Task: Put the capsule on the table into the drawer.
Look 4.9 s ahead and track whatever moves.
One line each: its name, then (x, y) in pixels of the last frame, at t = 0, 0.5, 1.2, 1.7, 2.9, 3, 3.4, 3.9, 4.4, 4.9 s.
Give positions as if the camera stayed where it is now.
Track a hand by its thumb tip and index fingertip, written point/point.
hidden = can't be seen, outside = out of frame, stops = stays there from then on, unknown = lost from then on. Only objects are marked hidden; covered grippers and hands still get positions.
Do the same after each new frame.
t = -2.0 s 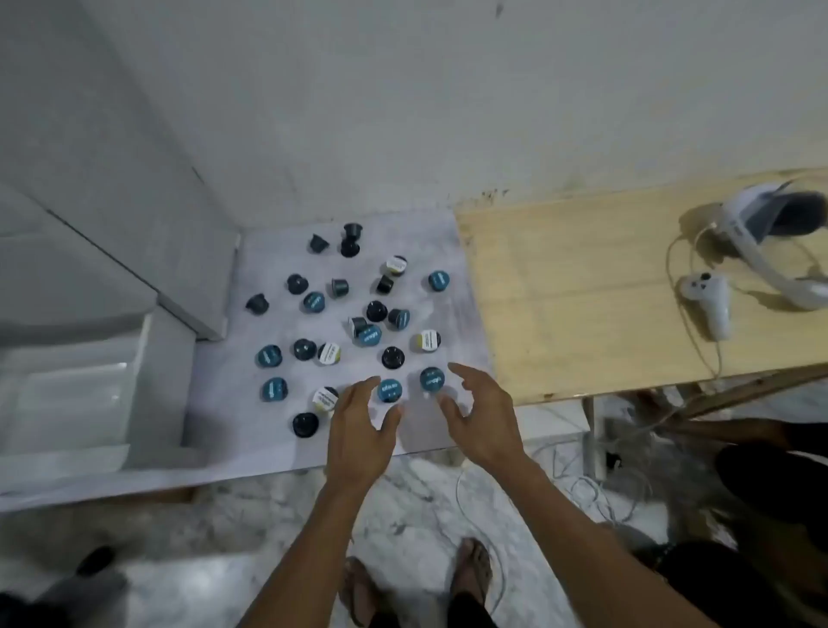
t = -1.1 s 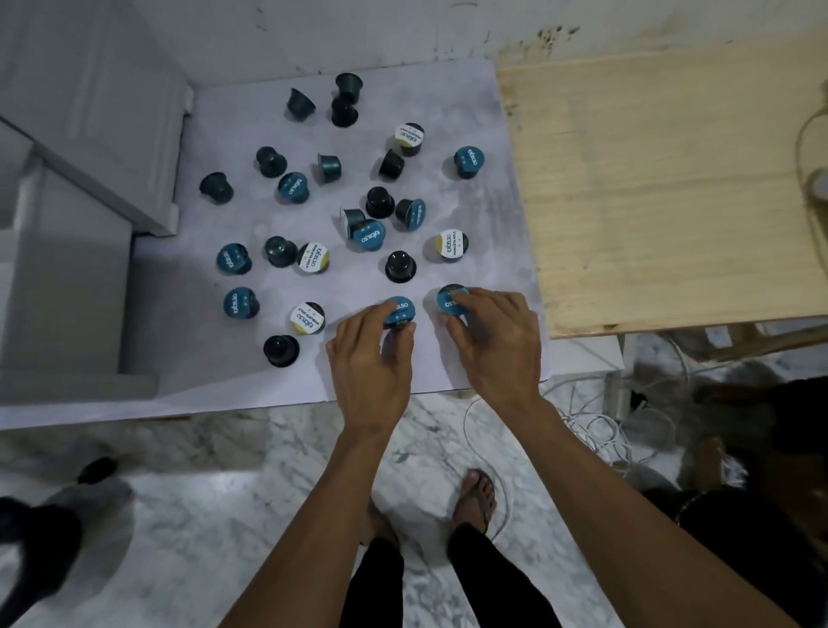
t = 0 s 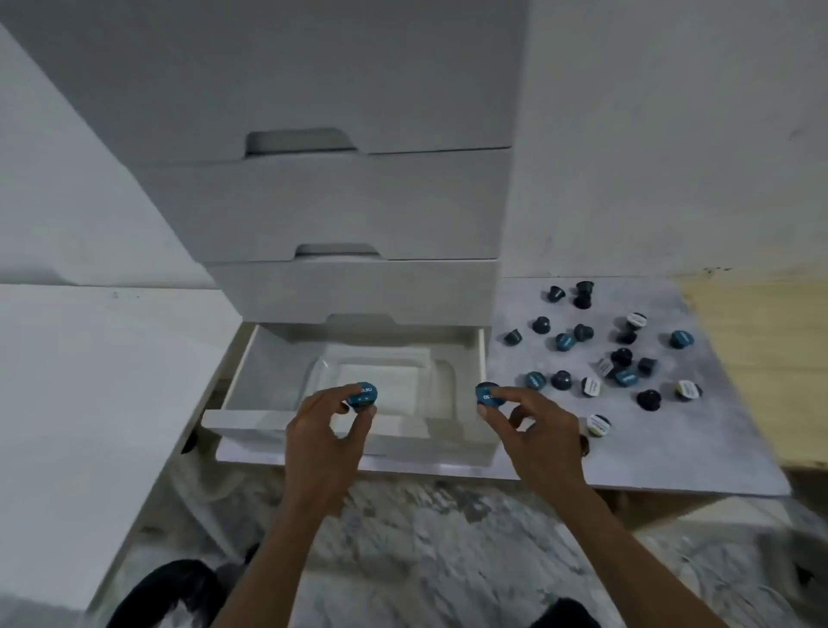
teal-lidded coffee capsule: (362, 395) (317, 374) (322, 407) (314, 416) stops
teal-lidded coffee capsule: (489, 394) (381, 366) (337, 407) (336, 416) (338, 422) stops
teal-lidded dark coffee capsule: (582, 445) (582, 445) (582, 445) (582, 445) (582, 445) (582, 445) (582, 445) (582, 444) (588, 427) (594, 425)
white-lidded coffee capsule: (598, 425) (598, 425) (598, 425) (598, 425) (598, 425) (598, 425) (598, 425) (603, 430) (619, 421) (619, 418)
left hand: (370, 410)/(361, 388) (319, 386)/(320, 373) (318, 418)/(320, 409) (316, 413)/(315, 408) (439, 365)/(438, 344) (492, 368)/(488, 347) (602, 439)/(592, 418) (591, 446)/(586, 439) (595, 433)/(590, 408) (599, 433)/(590, 424)
right hand: (486, 410)/(493, 394) (379, 377)/(382, 367) (346, 417)/(347, 411) (344, 422)/(340, 408) (465, 365)/(485, 338) (535, 376)/(549, 352) (659, 423)/(663, 408) (604, 438)/(596, 417) (620, 428)/(620, 420) (622, 430)/(624, 416)

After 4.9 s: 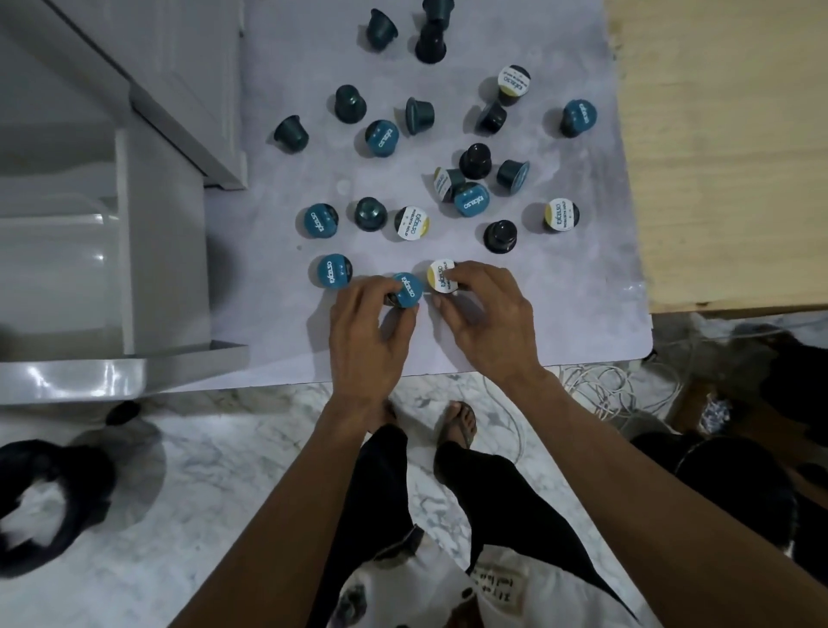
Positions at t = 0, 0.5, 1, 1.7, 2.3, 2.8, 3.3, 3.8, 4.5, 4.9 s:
teal-lidded dark coffee capsule: (405, 290) (396, 290) (9, 234) outside outside outside outside stops
white-lidded coffee capsule: (442, 276) (442, 273) (189, 176) outside (32, 293) (17, 324) (11, 340) stops
left hand: (409, 302)/(396, 290) (407, 304)/(392, 286) (6, 275)/outside outside outside outside outside outside (306, 267)/(295, 243) (344, 297)/(316, 252)
right hand: (445, 294)/(452, 271) (442, 291)/(452, 273) (164, 210)/(189, 167) outside (19, 312)/(12, 297) (2, 323)/(3, 313) outside outside (449, 233)/(454, 215) (405, 254)/(422, 211)

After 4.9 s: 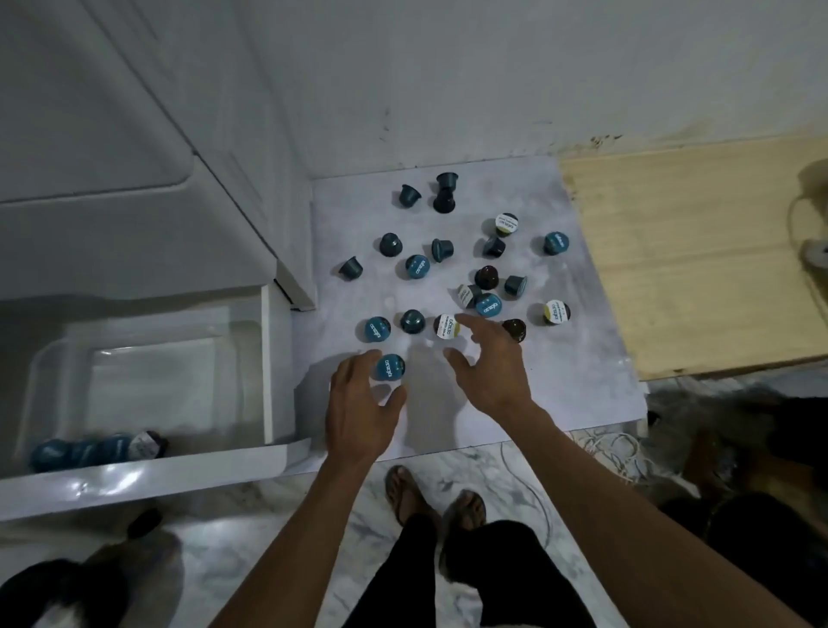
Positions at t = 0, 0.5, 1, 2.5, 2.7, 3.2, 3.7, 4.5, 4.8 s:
teal-lidded coffee capsule: (391, 368) (389, 368) (402, 359) (152, 391) (163, 393) (162, 408) (174, 421) (176, 441) (176, 441)
white-lidded coffee capsule: (446, 326) (445, 325) (466, 321) (191, 387) (193, 394) (201, 403) (207, 411) (207, 436) (207, 436)
left hand: (403, 387)/(379, 354) (402, 374)/(385, 359) (415, 369)/(400, 351) (154, 408)/(153, 392) (165, 412)/(163, 394) (158, 432)/(154, 406) (165, 424)/(172, 403) (154, 425)/(161, 400) (131, 389)/(128, 368)
right hand: (448, 351)/(457, 320) (440, 333)/(446, 321) (459, 331)/(466, 315) (181, 398)/(182, 387) (179, 398)/(184, 385) (184, 414)/(186, 395) (197, 398)/(194, 395) (167, 407)/(170, 387) (129, 375)/(146, 341)

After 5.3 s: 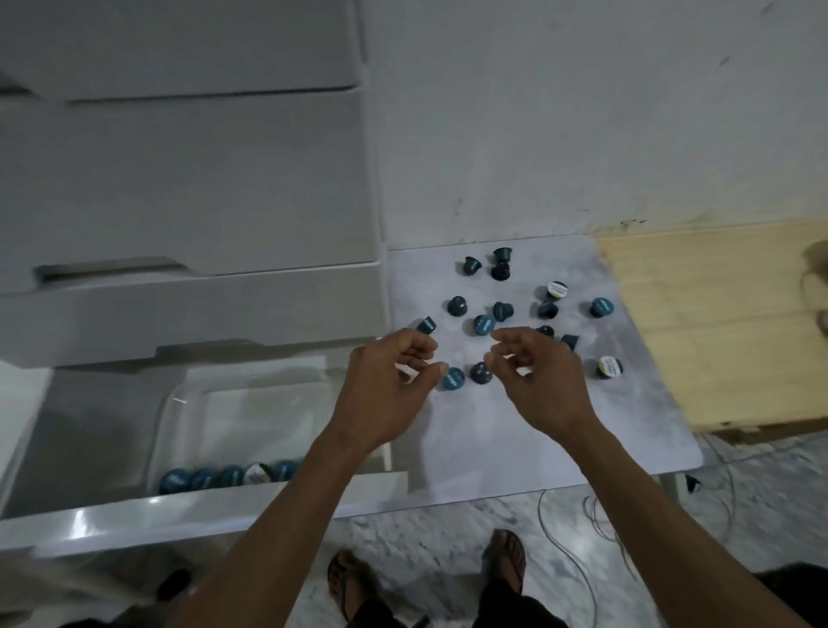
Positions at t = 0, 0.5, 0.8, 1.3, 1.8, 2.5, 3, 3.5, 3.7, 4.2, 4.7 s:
teal-lidded coffee capsule: (452, 378) (452, 378) (451, 379) (452, 379) (454, 378) (172, 421) (159, 437) (188, 446) (187, 444) (184, 451) (179, 449)
white-lidded dark coffee capsule: (481, 373) (481, 373) (480, 378) (491, 373) (493, 368) (282, 384) (196, 432) (207, 440) (211, 438) (207, 449) (203, 452)
left hand: (443, 365)/(436, 352) (467, 394)/(448, 372) (464, 391)/(452, 371) (462, 388)/(451, 376) (467, 386)/(453, 374) (185, 435)/(161, 419) (160, 449)/(156, 434) (186, 456)/(180, 443) (183, 458)/(178, 444) (176, 446)/(181, 441) (172, 439)/(175, 422)
right hand: (490, 355)/(494, 337) (486, 388)/(473, 356) (483, 377)/(475, 371) (488, 379)/(492, 370) (493, 378)/(500, 368) (279, 408)/(286, 384) (194, 447)/(195, 433) (209, 449)/(205, 437) (219, 448)/(211, 439) (213, 453)/(205, 441) (209, 436)/(204, 411)

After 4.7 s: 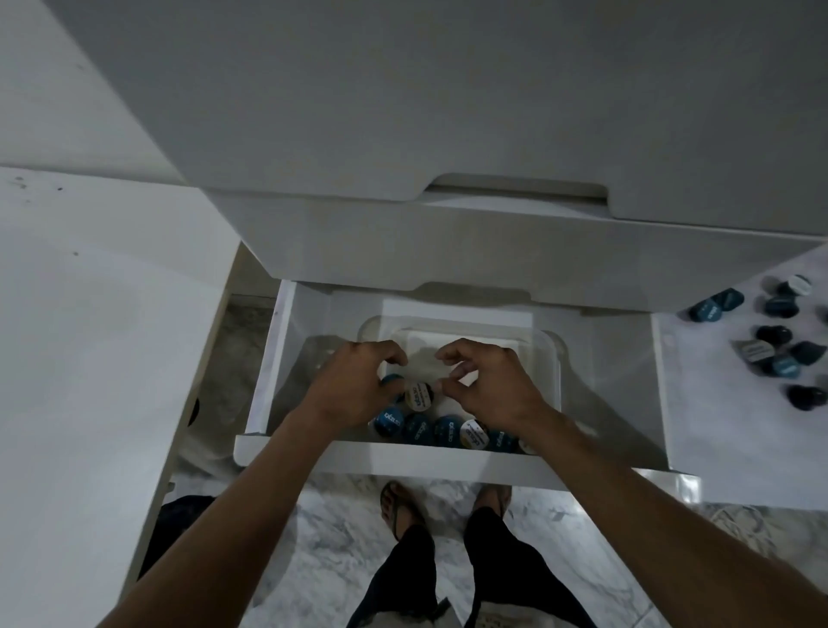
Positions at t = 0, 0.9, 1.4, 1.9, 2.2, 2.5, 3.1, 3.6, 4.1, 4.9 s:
teal-lidded dark coffee capsule: (807, 398) (807, 398) (807, 398) (818, 403) (808, 397) (806, 406) (796, 415) outside (559, 449) (462, 385)
white-lidded coffee capsule: outside outside outside outside outside outside outside outside (694, 436) (498, 384)
left hand: (406, 381)/(404, 362) (819, 421)/(813, 400) outside outside/(825, 394) (821, 402)/(818, 382) (825, 415)/(821, 394) (818, 430)/(799, 412) outside (576, 474)/(566, 451) (467, 400)/(465, 383)
right hand: (444, 385)/(437, 357) outside outside outside outside outside outside outside (699, 462)/(699, 438) (494, 395)/(494, 385)

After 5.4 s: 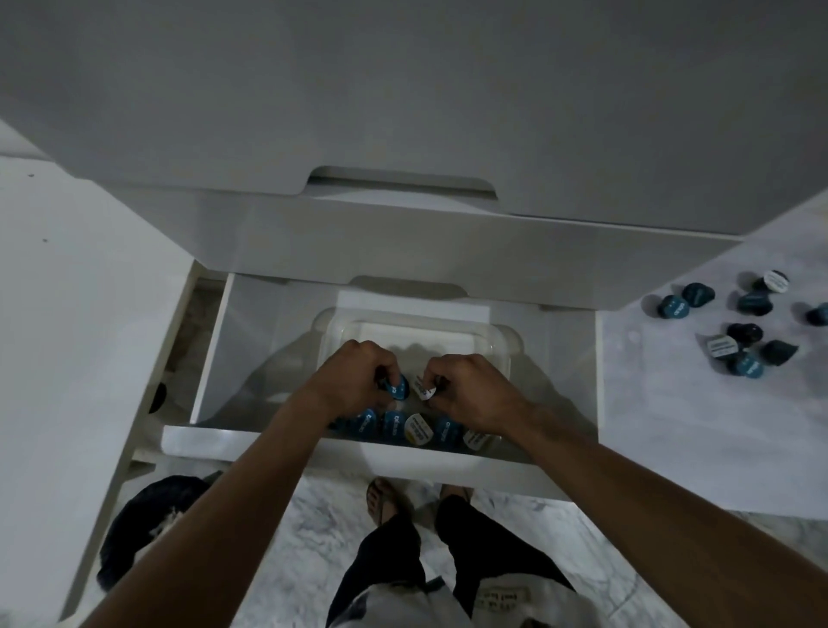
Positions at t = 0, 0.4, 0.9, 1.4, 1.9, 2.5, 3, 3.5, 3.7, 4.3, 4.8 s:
teal-lidded coffee capsule: (747, 365) (747, 365) (747, 365) (747, 365) (747, 365) (747, 365) (745, 361) (739, 364) (740, 363) (784, 368) (678, 446)
teal-lidded coffee capsule: (778, 352) (778, 352) (778, 352) (778, 352) (778, 352) (778, 352) (786, 350) (790, 360) (785, 359) (817, 347) (764, 414)
left hand: (393, 409)/(396, 388) (388, 398)/(394, 383) (400, 381)/(399, 363) (458, 391)/(444, 366) (743, 465)/(733, 435) (791, 399)/(770, 371) (766, 363)/(745, 344) (753, 380)/(736, 351) (752, 374)/(735, 354) (795, 378)/(787, 358) (684, 465)/(681, 439)
right hand: (432, 400)/(427, 388) (436, 404)/(428, 388) (440, 389)/(432, 366) (491, 381)/(503, 341) (804, 469)/(812, 435) outside (788, 359)/(787, 344) (788, 373)/(797, 346) (787, 368)/(793, 351) (822, 360)/(825, 339) (770, 441)/(776, 416)

